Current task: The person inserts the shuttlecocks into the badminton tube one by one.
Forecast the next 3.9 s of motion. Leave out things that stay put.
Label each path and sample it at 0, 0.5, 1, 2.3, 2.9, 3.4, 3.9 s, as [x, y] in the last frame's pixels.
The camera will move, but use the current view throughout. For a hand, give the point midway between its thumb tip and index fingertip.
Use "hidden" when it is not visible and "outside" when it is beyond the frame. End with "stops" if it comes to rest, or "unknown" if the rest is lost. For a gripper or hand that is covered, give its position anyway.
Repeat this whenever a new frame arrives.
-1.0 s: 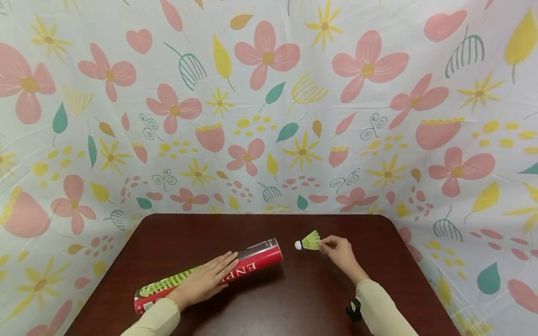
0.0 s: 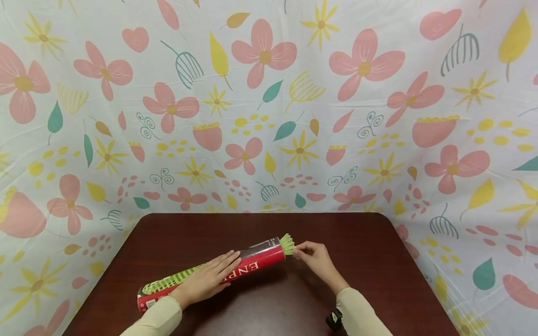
red badminton tube: [209, 274] [210, 274] [210, 275] [211, 275] [204, 267] [201, 262] hidden
right hand: [302, 251] [297, 252] [296, 253] [294, 254] [319, 250] [321, 253] unknown

